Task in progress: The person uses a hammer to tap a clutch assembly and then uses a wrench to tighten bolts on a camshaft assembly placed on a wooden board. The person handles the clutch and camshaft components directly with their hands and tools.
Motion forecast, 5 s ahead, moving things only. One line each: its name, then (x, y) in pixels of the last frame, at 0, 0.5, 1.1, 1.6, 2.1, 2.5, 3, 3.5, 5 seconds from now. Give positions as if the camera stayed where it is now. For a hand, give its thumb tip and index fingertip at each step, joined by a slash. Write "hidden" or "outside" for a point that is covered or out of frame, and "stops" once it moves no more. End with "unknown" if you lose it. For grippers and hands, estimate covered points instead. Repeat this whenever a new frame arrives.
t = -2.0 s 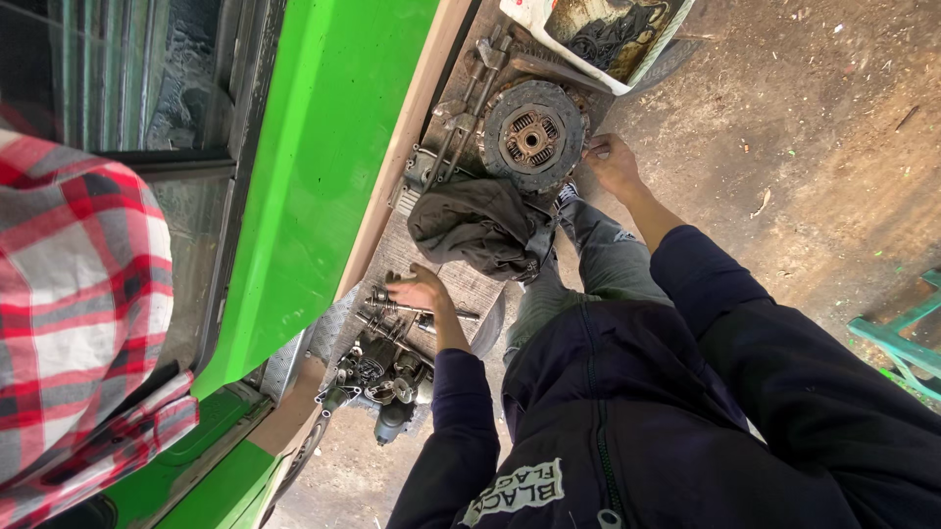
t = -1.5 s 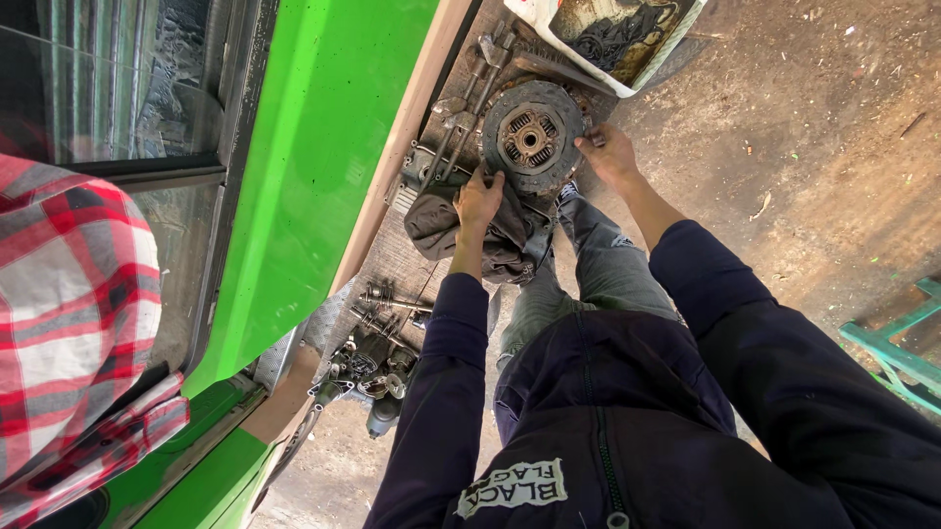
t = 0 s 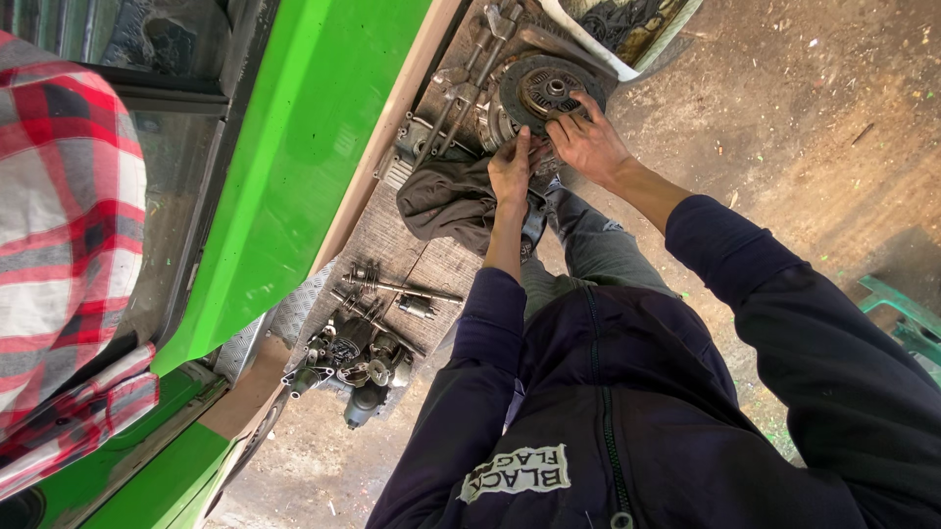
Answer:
round clutch friction disc: (551, 93) (541, 112) (529, 118) (524, 137) (528, 121) (541, 112) stops
wooden-handled wire brush: (566, 51) (566, 51) (566, 51) (566, 51) (559, 33) (568, 75) (548, 99) (528, 102) (540, 118)
left hand: (525, 133)/(533, 141) (518, 156)/(514, 162) (519, 157)/(505, 167) (498, 137)/(489, 124) (503, 136)/(492, 117) (516, 194)/(493, 154) (513, 199)/(512, 159) (520, 197)/(523, 153) (517, 204)/(516, 156)
right hand: (557, 138)/(558, 130) (543, 167)/(554, 140) (579, 134)/(585, 116) (576, 98)/(572, 67) (574, 68)/(578, 56) (579, 118)/(585, 88) (579, 114)/(580, 93) (567, 105)/(571, 88) (580, 136)/(579, 108)

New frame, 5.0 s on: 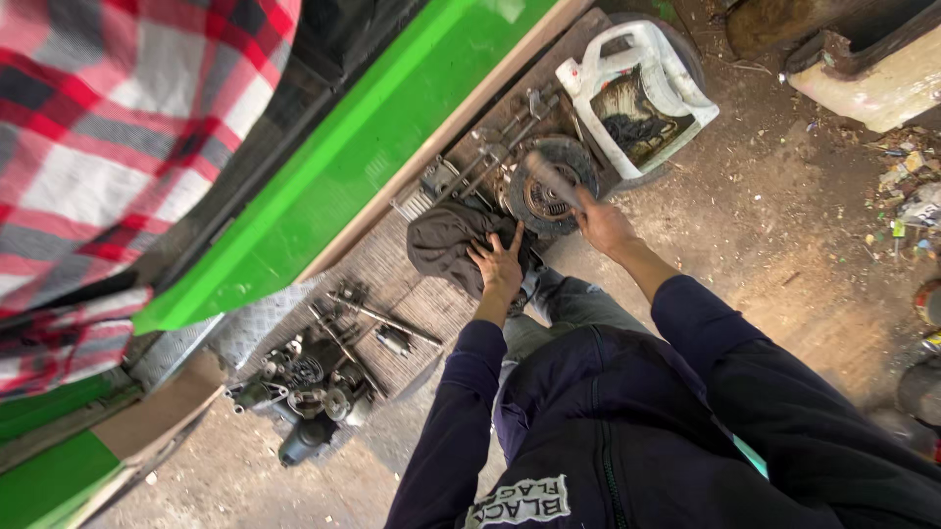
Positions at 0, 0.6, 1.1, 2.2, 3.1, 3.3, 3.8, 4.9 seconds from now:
wooden-handled wire brush: (560, 187) (561, 183) (554, 191) (560, 194) (568, 192) (569, 198) (607, 201) (597, 165)
right hand: (578, 214)/(580, 192) (569, 207)/(570, 191) (572, 216)/(568, 191) (565, 215)/(567, 185) (574, 215)/(572, 194) (574, 225)/(576, 205) (601, 226)/(613, 210) (589, 190)/(595, 184)

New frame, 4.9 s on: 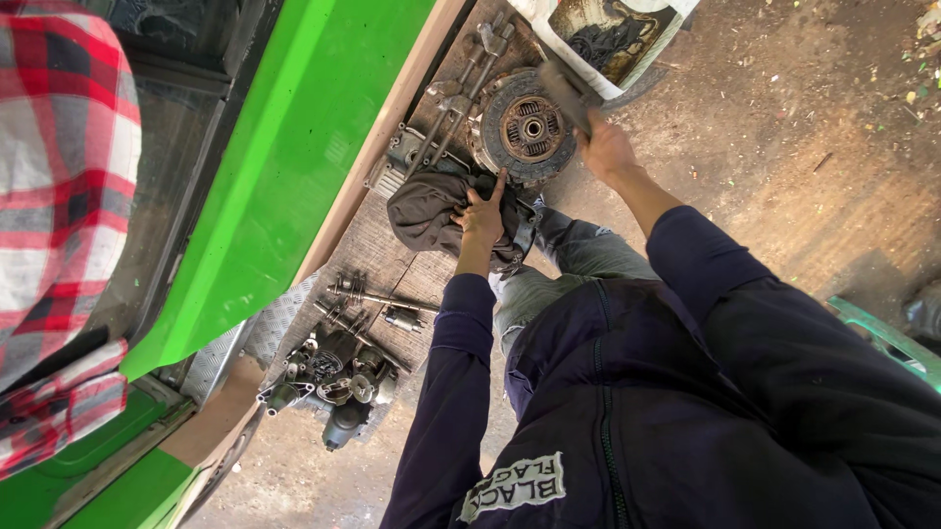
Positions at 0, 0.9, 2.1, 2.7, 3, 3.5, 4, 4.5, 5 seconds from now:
wooden-handled wire brush: (570, 101) (579, 100) (575, 110) (584, 143) (582, 130) (568, 177) (573, 180) (596, 159) (577, 166)
left hand: (492, 223)/(503, 169) (490, 220)/(505, 169) (489, 220)/(504, 169) (487, 218)/(501, 167) (485, 218)/(500, 169) (484, 219)/(499, 167) (493, 217)/(501, 168) (493, 224)/(488, 181) (494, 225)/(491, 183)
right hand: (577, 128)/(584, 119) (588, 121)/(594, 95) (590, 142)/(601, 117) (590, 174)/(593, 157) (584, 159)/(592, 145) (583, 207)/(590, 188) (587, 206)/(590, 186) (603, 187)/(612, 173) (593, 196)/(596, 177)

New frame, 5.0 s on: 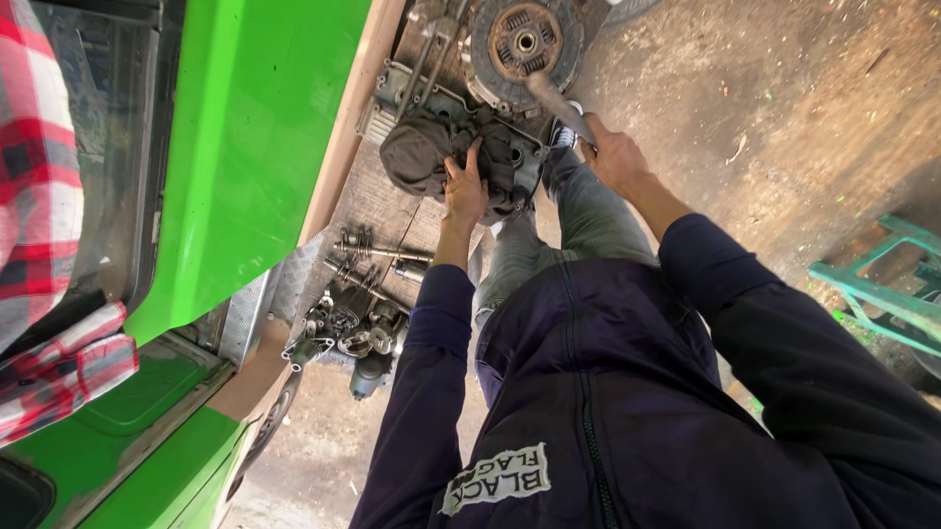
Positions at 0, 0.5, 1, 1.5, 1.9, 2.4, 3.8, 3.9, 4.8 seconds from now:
wooden-handled wire brush: (563, 112) (529, 108) (555, 106) (568, 117) (498, 80) (504, 107) (528, 79) (534, 73) (516, 72)
left hand: (482, 185)/(473, 140) (481, 181)/(471, 139) (482, 174)/(473, 138) (473, 181)/(476, 121) stops
right hand: (583, 144)/(586, 123) (554, 135)/(554, 108) (575, 130)/(576, 106) (576, 138)/(577, 114) (516, 115)/(523, 91) (521, 132)/(534, 121) (543, 103)/(552, 83) (549, 99)/(559, 84) (539, 99)/(545, 88)

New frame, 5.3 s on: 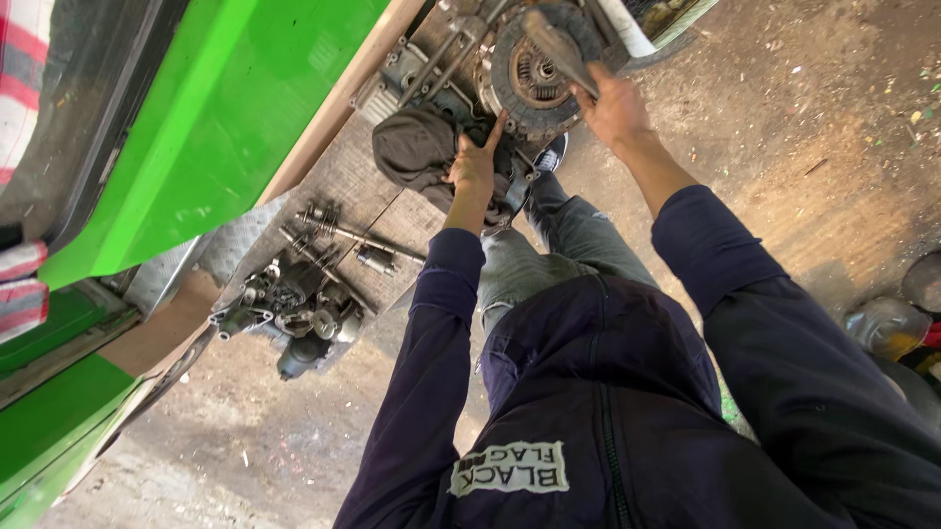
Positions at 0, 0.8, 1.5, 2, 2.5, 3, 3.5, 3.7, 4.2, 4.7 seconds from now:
wooden-handled wire brush: (563, 57) (538, 101) (542, 74) (563, 53) (551, 40) (549, 42) (547, 68) (577, 58) (605, 103) (593, 76)
right hand: (571, 91)/(576, 76) (563, 123)/(569, 114) (557, 108)/(565, 97) (567, 92)/(580, 81) (559, 72)/(580, 61) (556, 73)/(577, 54) (564, 92)/(579, 77) (579, 83)/(605, 67) (599, 135)/(606, 140) (585, 108)/(595, 112)

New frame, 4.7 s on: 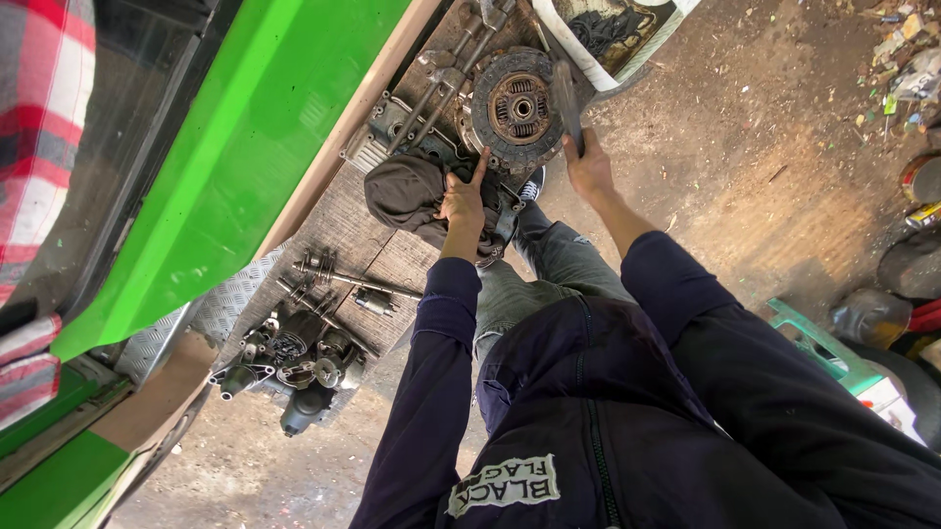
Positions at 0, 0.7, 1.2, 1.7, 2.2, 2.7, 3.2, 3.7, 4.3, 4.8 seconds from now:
wooden-handled wire brush: (570, 109) (552, 178) (566, 163) (528, 157) (510, 111) (523, 118) (554, 122) (551, 116) (570, 91) (552, 127)
right hand: (566, 138)/(575, 140) (571, 200)/(579, 188) (576, 185)/(586, 180) (548, 180)/(556, 166) (522, 133)/(536, 131) (542, 145)/(552, 138) (570, 147)/(575, 128) (552, 152)/(563, 149) (570, 126)/(585, 123) (561, 151)/(579, 145)

